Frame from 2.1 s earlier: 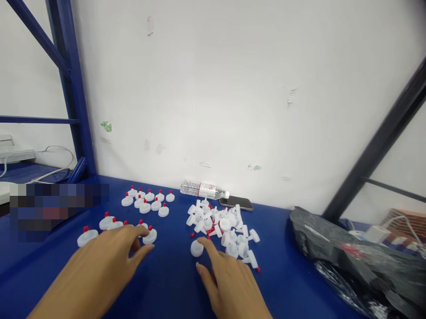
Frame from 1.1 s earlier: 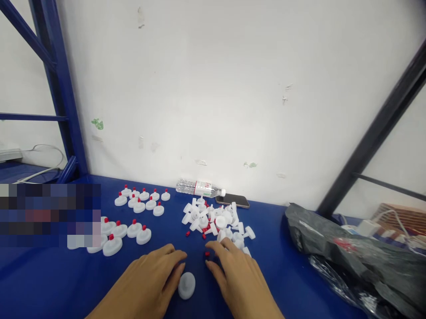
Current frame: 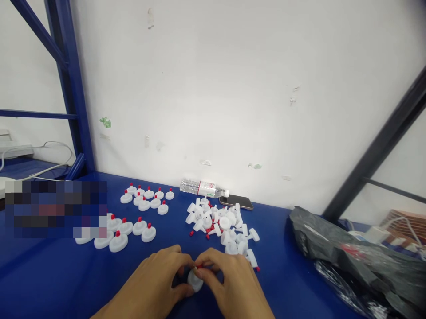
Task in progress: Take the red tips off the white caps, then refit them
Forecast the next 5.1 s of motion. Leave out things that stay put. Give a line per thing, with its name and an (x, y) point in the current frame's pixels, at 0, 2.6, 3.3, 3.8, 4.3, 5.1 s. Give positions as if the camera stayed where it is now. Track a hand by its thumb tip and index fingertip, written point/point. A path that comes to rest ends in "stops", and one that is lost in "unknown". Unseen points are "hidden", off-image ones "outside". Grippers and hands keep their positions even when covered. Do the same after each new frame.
white plastic cap: (195, 280) hidden (134, 243) stops
small red tip: (198, 267) hidden (134, 234) stops
white plastic cap: (232, 249) (229, 257) (213, 276) (214, 275) (214, 275) (208, 282)
small red tip: (192, 233) (192, 233) (192, 233) (192, 233) (197, 243) (208, 261)
left hand: (182, 289)/(187, 286) (154, 232)/(159, 233) (184, 250)/(194, 233) (175, 243)/(182, 233) (175, 240)/(183, 233) (203, 261)/(211, 267)
right hand: (202, 270)/(190, 272) (235, 252)/(229, 254) (218, 269)/(211, 271) (216, 268)/(212, 273) (216, 267)/(212, 273) (208, 290)/(207, 269)

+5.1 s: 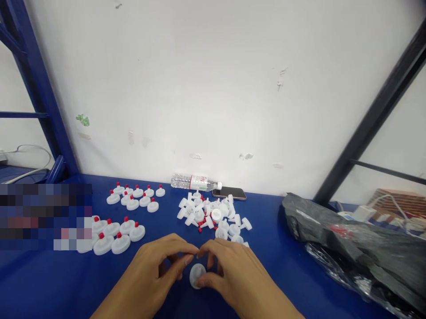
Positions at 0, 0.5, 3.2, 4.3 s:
white plastic cap: (198, 276) (193, 286) (138, 220) (138, 220)
small red tip: (195, 255) hidden (138, 212) (138, 212)
left hand: (191, 256)/(200, 260) (196, 269)/(206, 290) unknown
right hand: (199, 283)/(197, 263) (193, 290)/(201, 281) (200, 276)/(193, 263) (202, 274)/(193, 263)

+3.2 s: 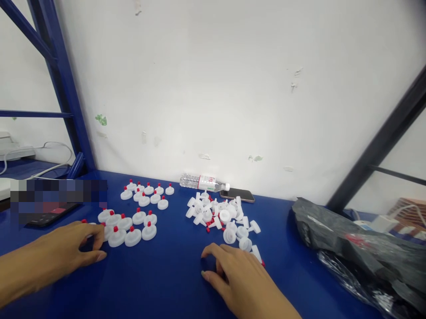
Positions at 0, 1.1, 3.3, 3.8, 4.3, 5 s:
white cap with red tip: (149, 231) (149, 231) (149, 231) (149, 219) stops
white cap with red tip: hidden (91, 223) (102, 211) stops

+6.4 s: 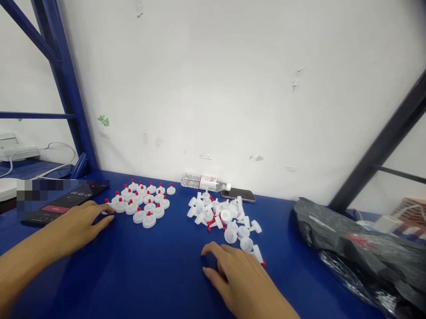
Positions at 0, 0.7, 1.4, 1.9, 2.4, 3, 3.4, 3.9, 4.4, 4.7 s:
white plastic cap: (258, 253) (258, 253) (258, 253) (258, 253) (258, 253) (258, 253) (255, 251) (255, 249) (243, 245) (240, 236)
left hand: (115, 214)/(115, 216) (141, 220)/(143, 216) (150, 227)/(156, 225) (166, 236)/(173, 226) (173, 237)/(178, 222) (222, 255)/(230, 253) (220, 229)/(218, 232) (205, 231)/(209, 230) (221, 232)/(221, 236) (227, 222)/(225, 227)
right hand: (210, 271)/(201, 257) (211, 271)/(202, 257) (211, 271)/(202, 257) (210, 270)/(201, 257) (211, 269)/(202, 259) (259, 234)/(255, 234) (254, 255)/(253, 245) (253, 251)/(252, 249) (242, 251)/(246, 246) (237, 242)/(233, 228)

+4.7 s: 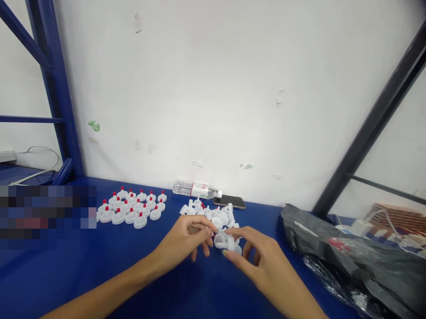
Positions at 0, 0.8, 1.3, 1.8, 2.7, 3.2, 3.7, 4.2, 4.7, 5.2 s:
white plastic cap: (230, 244) (228, 242) (223, 247) (224, 244) (117, 217) (79, 236) (78, 235) (80, 230) (92, 224) (105, 216)
small red tip: hidden (218, 230) (220, 231) (221, 232) (119, 207) (78, 225) (76, 225) (78, 222) (91, 215) (106, 208)
white plastic cap: hidden hidden hidden hidden hidden hidden hidden hidden (189, 227) (200, 230)
left hand: (218, 230)/(215, 236) (221, 228)/(220, 234) (223, 228)/(220, 234) (223, 231)/(223, 235) (116, 211)/(115, 210) (89, 228)/(83, 230) (84, 233)/(81, 230) (83, 229)/(86, 218) (121, 230)/(122, 218) (177, 251)/(182, 226)
right hand: (227, 250)/(223, 236) (224, 247)/(226, 237) (217, 256)/(222, 248) (220, 251)/(224, 244) (228, 239)/(232, 239) (215, 249)/(217, 258) (156, 216)/(157, 217) (162, 211)/(160, 215) (206, 222)/(207, 221) (197, 238)/(199, 229)

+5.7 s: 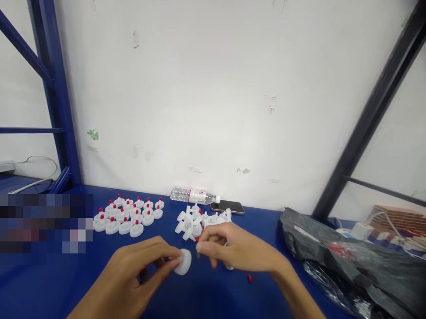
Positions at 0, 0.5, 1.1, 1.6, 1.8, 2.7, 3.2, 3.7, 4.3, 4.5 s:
white plastic cap: (183, 261) (167, 278) (167, 273) (172, 274) (172, 276) (173, 277) (118, 249) (95, 239) stops
small red tip: (250, 278) (250, 278) hidden hidden hidden (177, 262) hidden hidden hidden hidden
left hand: (181, 260)/(182, 268) (165, 271)/(169, 280) (165, 266)/(174, 265) (169, 273)/(167, 278) (170, 274)/(165, 281) (169, 265)/(177, 273) (121, 240)/(122, 249) (94, 224)/(96, 231) (96, 223)/(96, 221) (104, 212)/(103, 213)
right hand: (198, 251)/(201, 261) (250, 265)/(255, 284) (241, 265)/(240, 274) (175, 257)/(173, 261) (172, 265)/(168, 269) (170, 282)/(169, 269) (178, 264)/(176, 262) (206, 231)/(200, 232) (217, 229)/(213, 231) (213, 226)/(211, 230)

